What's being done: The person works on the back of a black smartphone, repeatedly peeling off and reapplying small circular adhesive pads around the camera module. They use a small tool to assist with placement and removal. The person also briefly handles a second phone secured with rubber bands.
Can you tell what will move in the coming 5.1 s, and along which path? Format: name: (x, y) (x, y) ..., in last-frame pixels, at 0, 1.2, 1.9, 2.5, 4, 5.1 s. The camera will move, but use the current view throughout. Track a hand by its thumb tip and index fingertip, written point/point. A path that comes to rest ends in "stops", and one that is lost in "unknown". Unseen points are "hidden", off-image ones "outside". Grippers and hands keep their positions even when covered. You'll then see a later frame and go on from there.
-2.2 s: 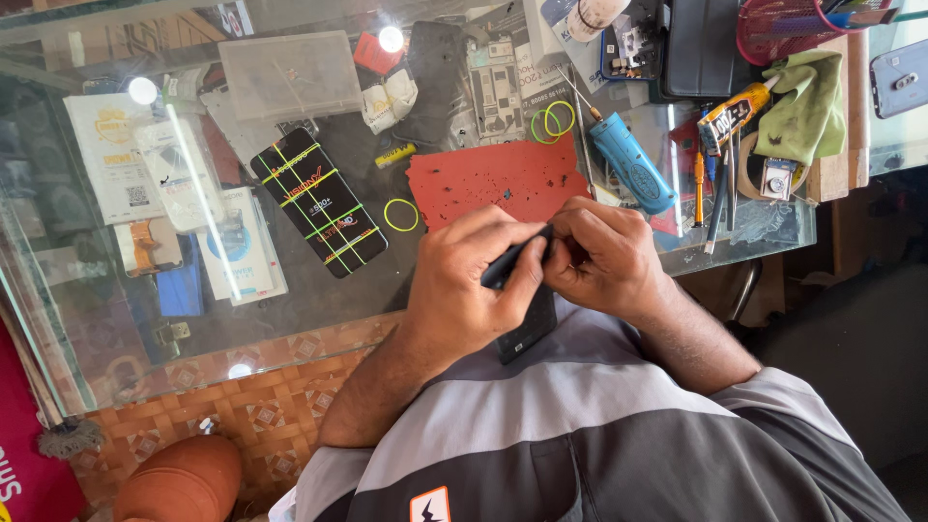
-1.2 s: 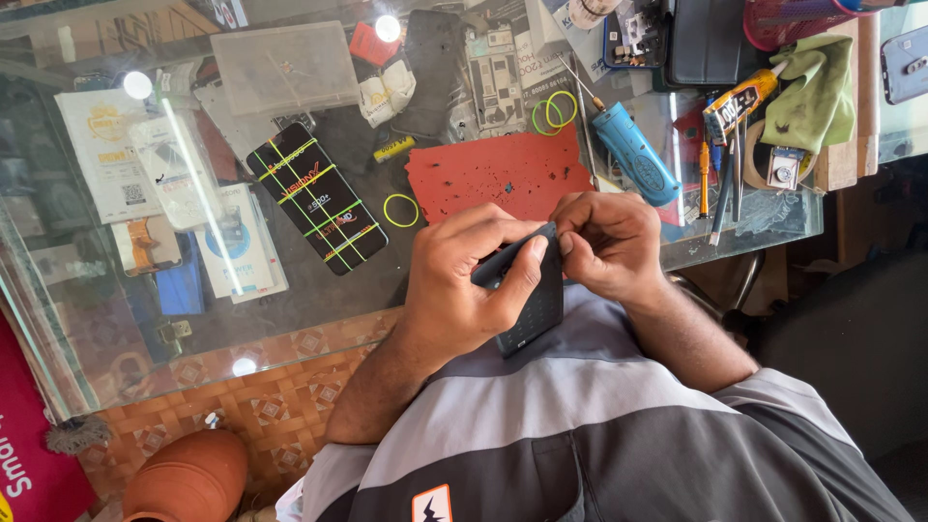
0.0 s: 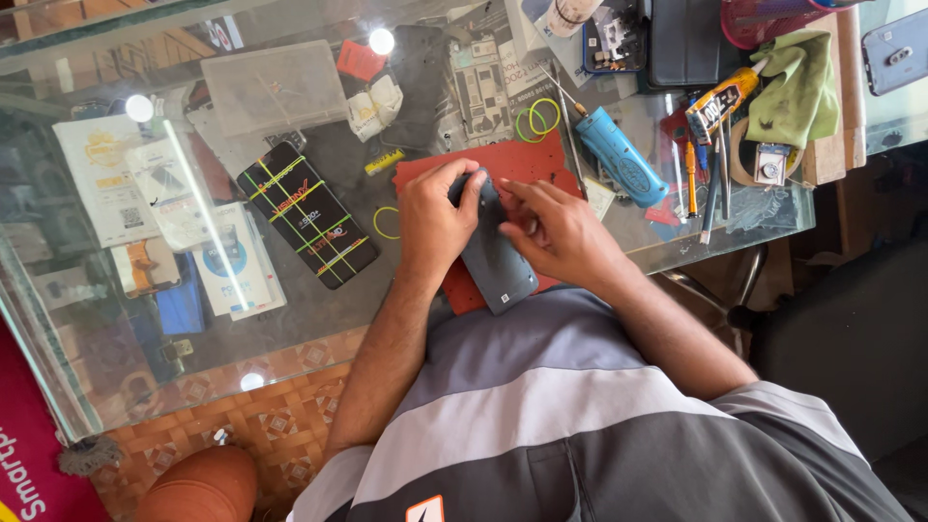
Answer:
left hand: (482, 171)/(472, 166) (489, 179)/(484, 174) (485, 180)/(484, 177) (499, 171)/(497, 169) (480, 178)/(479, 177) (478, 180)/(478, 180)
right hand: (508, 230)/(506, 191) (501, 171)/(500, 179) (496, 175)/(499, 181) (499, 181)/(502, 185) (485, 187)/(495, 182) (488, 186)/(500, 184)

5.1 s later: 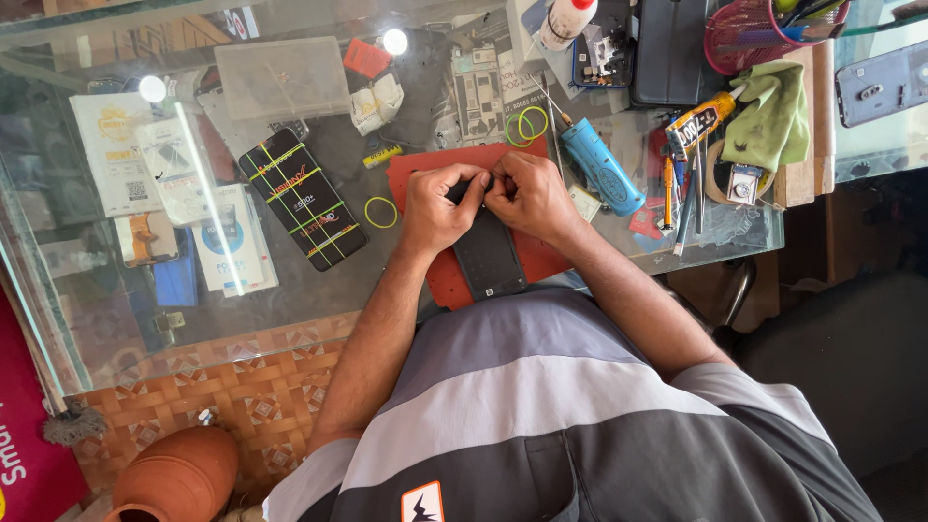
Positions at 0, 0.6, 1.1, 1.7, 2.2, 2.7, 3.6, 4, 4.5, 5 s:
left hand: (483, 175)/(483, 175) (484, 174)/(484, 174) (480, 170)/(479, 171) (483, 184)/(482, 182) (473, 173)/(474, 173) (481, 177)/(480, 176) (481, 174)/(482, 177) (484, 182)/(484, 183) (479, 175)/(478, 178) (496, 193)/(482, 186)
right hand: (492, 184)/(504, 182) (491, 182)/(505, 181) (510, 167)/(514, 175) (496, 180)/(502, 179) (521, 162)/(521, 178) (500, 188)/(508, 190) (501, 185)/(507, 187) (498, 185)/(507, 189) (512, 175)/(523, 191) (525, 162)/(546, 170)

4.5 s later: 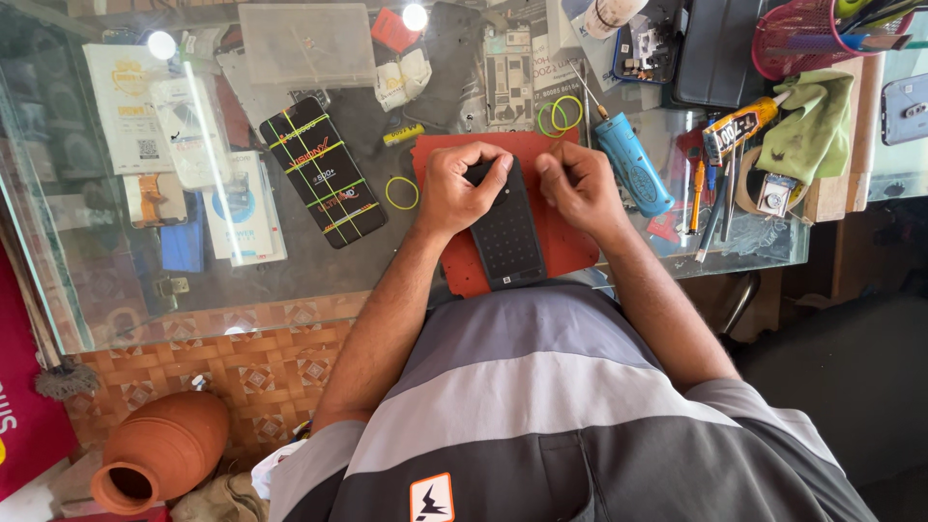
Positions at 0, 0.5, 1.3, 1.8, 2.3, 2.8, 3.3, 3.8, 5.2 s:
black phone back cover: (505, 226) (505, 230) (509, 229) (494, 248) (490, 247) (489, 246) (490, 249) (499, 249) (519, 255)
blue rotary tool with metal tip: (632, 164) (632, 164) (620, 225) (624, 242) (620, 245) (619, 245) (619, 246) (633, 229) (649, 173)
left hand: (508, 158)/(507, 162) (523, 179)/(509, 170) (515, 197)/(505, 159) (508, 207)/(498, 171) (519, 211)/(499, 180) (518, 212)/(496, 185) (520, 214)/(501, 200) (509, 213)/(497, 173) (540, 234)/(535, 205)
right hand: (540, 161)/(549, 179) (556, 149)/(576, 159) (610, 246)/(618, 188) (618, 253)/(623, 202) (617, 257)/(620, 207) (620, 261)/(619, 209) (618, 257)/(621, 208) (628, 242)/(636, 183) (558, 239)/(567, 238)

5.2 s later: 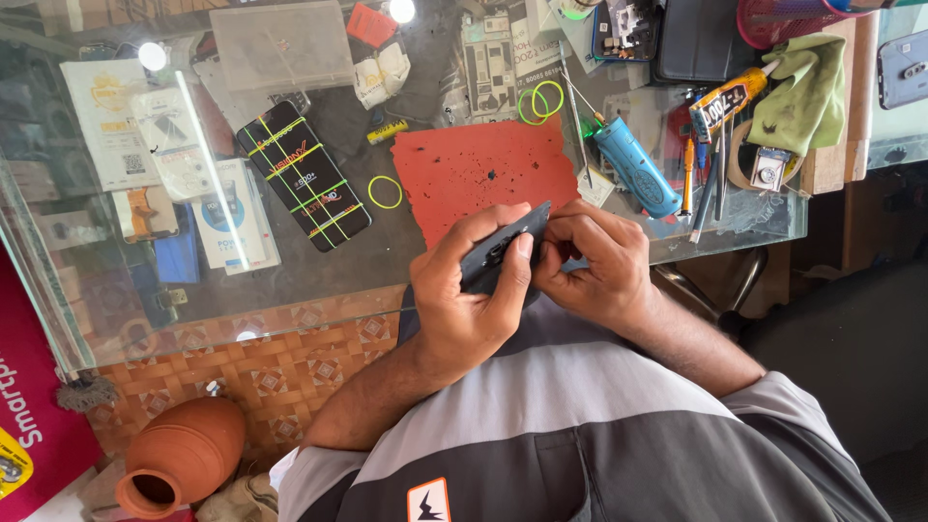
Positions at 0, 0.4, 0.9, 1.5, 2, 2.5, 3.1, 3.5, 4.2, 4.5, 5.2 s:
black phone back cover: (505, 258) (506, 261) (470, 240) (500, 251) (509, 254) (517, 256) (516, 259) (527, 265) (528, 274) stops
left hand: (523, 237)/(515, 208) (514, 225)/(501, 188) (455, 189)/(435, 148) (514, 232)/(510, 202) (533, 258)/(560, 227) (535, 246)/(544, 213) (531, 245)/(537, 214) (540, 253)/(556, 224) (532, 249)/(529, 219) (529, 247)/(521, 216) (533, 248)/(531, 217)
right hand: (547, 237)/(555, 236) (560, 232)/(559, 238) (576, 276)/(551, 263) (557, 222)/(557, 211) (565, 232)/(560, 219) (570, 229)/(573, 222) (566, 228)/(571, 224) (577, 229)/(573, 226) (576, 224)/(571, 224) (570, 227)/(568, 221) (575, 236)/(575, 235)

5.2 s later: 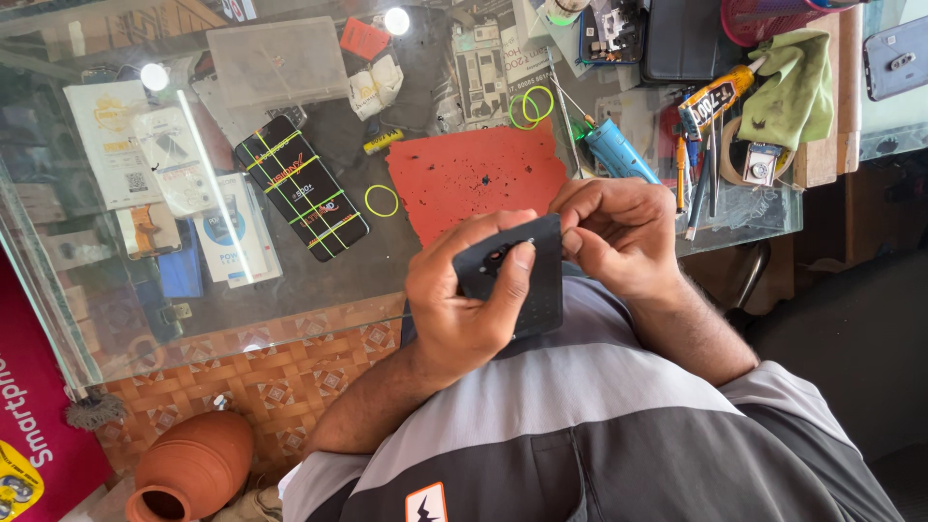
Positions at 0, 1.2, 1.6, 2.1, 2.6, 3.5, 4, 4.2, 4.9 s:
black phone back cover: (519, 278) (515, 260) (518, 272) (517, 264) (510, 273) (508, 275) (513, 260) stops
left hand: (523, 248)/(519, 217) (531, 245)/(532, 216) (526, 244)/(524, 215) (535, 244)/(538, 214) (515, 232)/(510, 199) (515, 233)/(512, 201) (529, 239)/(528, 209) (532, 242)/(533, 210) (526, 241)/(523, 210)
right hand: (566, 235)/(566, 234) (567, 220)/(571, 221) (588, 228)/(582, 232) (571, 228)/(569, 217) (574, 215)/(569, 219) (575, 231)/(571, 214) (565, 222)/(571, 222) (570, 223)/(573, 222) (563, 217)/(571, 220)

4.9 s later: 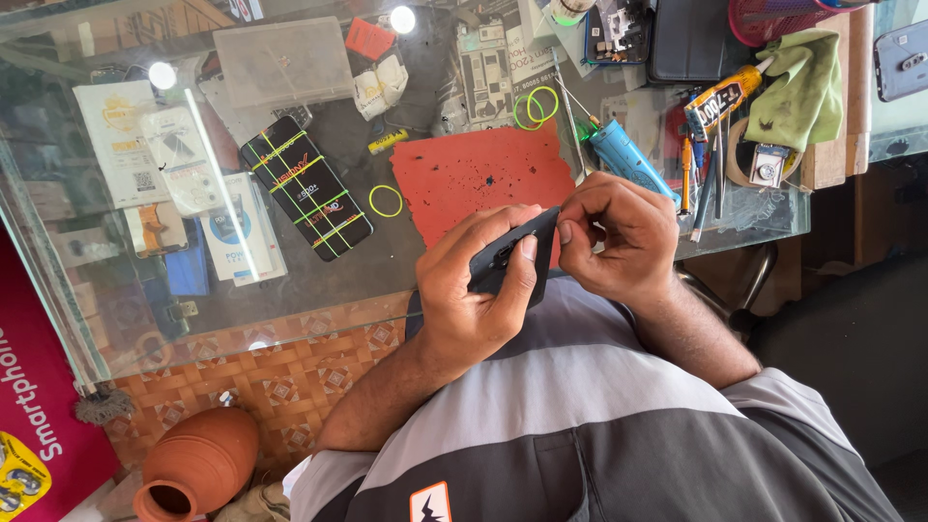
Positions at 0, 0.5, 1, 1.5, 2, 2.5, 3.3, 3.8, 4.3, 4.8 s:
black phone back cover: (516, 262) (518, 262) (522, 267) (524, 266) (526, 270) (521, 265) (526, 268) (529, 270) (536, 270) (491, 220)
left hand: (529, 240)/(525, 209) (536, 244)/(536, 212) (533, 241)/(531, 211) (544, 246)/(542, 216) (540, 247)/(540, 214) (542, 249)/(544, 219) (546, 257)/(558, 230) (549, 259)/(555, 233) (553, 249)/(560, 216) (446, 175)/(450, 158)
right hand: (566, 216)/(574, 219) (573, 217)/(577, 215) (583, 214)/(586, 214) (585, 212)/(591, 214) (583, 214)/(585, 214) (587, 230)/(589, 208) (575, 230)/(586, 224) (577, 223)/(584, 212) (614, 169)/(606, 175) (526, 232)/(525, 192)

